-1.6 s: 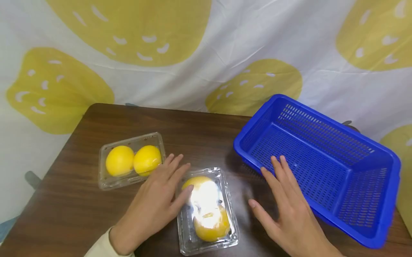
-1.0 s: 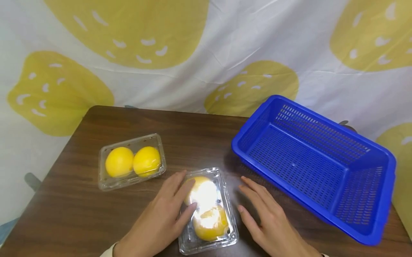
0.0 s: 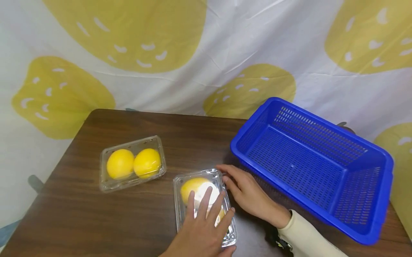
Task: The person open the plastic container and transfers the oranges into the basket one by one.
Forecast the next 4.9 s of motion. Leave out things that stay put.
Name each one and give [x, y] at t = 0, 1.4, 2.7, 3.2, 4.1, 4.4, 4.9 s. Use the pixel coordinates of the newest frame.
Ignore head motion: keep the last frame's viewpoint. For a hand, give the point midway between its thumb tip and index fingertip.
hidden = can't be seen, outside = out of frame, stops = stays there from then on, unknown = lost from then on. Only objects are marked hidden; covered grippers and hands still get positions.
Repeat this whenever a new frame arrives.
clear plastic clamshell container: [205, 209] [198, 204] [211, 198] [207, 198] [202, 199] stops
yellow orange: [197, 193] [206, 190] [222, 190] [221, 192] [216, 191] stops
left hand: [234, 222] [223, 217] [223, 212] [232, 208] [235, 207] [233, 203] [233, 200]
right hand: [221, 169] [233, 185] [245, 204] [240, 211] stops

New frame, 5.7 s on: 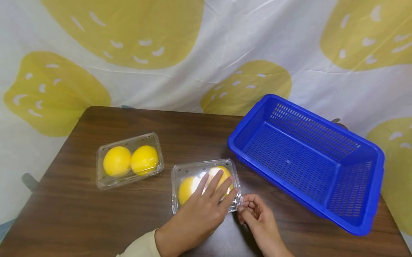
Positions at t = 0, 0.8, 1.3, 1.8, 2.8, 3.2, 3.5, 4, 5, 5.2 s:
clear plastic clamshell container: [207, 188] [209, 185] [210, 184] [210, 184] [209, 184] [209, 183] [209, 183] [206, 183] [202, 180] [201, 179]
yellow orange: [191, 192] [199, 184] [187, 187] stops
yellow orange: [220, 181] [221, 172] [212, 173] stops
left hand: [229, 194] [199, 198] [196, 197] [196, 198] [196, 200] [196, 199] [194, 195] [192, 187] [170, 157] [169, 155]
right hand: [239, 201] [242, 196] [232, 203] [204, 211] [191, 211] [193, 210] [194, 211] [193, 213] [186, 214] [185, 214]

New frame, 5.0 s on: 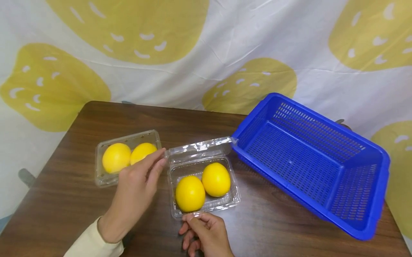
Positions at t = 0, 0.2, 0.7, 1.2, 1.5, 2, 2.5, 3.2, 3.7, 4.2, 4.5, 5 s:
clear plastic clamshell container: [203, 180] [202, 179] [199, 173] stops
left hand: [171, 156] [170, 154] [167, 144] [170, 152] [169, 160] [172, 172] [175, 178] [173, 182] [174, 184] [174, 187] [176, 190] [175, 191]
right hand: [187, 213] [186, 214] [184, 213] [183, 213] [188, 218] [199, 217] [214, 204] [201, 203] [197, 191] [186, 186] stops

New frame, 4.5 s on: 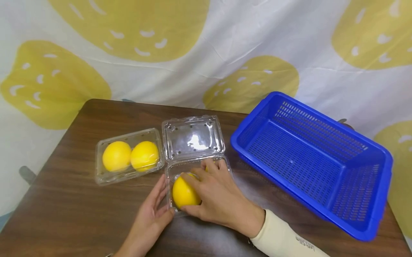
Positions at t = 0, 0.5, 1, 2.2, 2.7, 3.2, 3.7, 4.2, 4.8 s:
yellow orange: [186, 191] [186, 190] [185, 190] [205, 177] [229, 170] [242, 167] [249, 158] [254, 150] [259, 142]
right hand: [185, 188] [185, 186] [185, 185] [205, 175] [227, 169] [239, 165] [247, 156] [252, 148] [258, 142]

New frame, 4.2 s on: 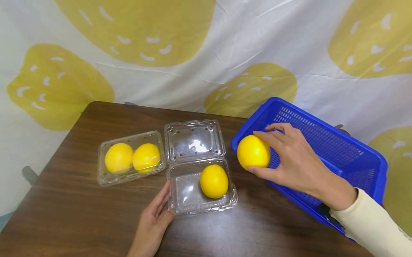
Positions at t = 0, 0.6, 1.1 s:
yellow orange: [253, 153] [259, 145] [261, 145]
right hand: [252, 151] [257, 145] [258, 144]

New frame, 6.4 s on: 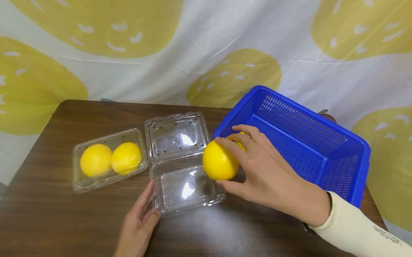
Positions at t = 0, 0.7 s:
yellow orange: [221, 160] [239, 144]
right hand: [218, 162] [237, 144]

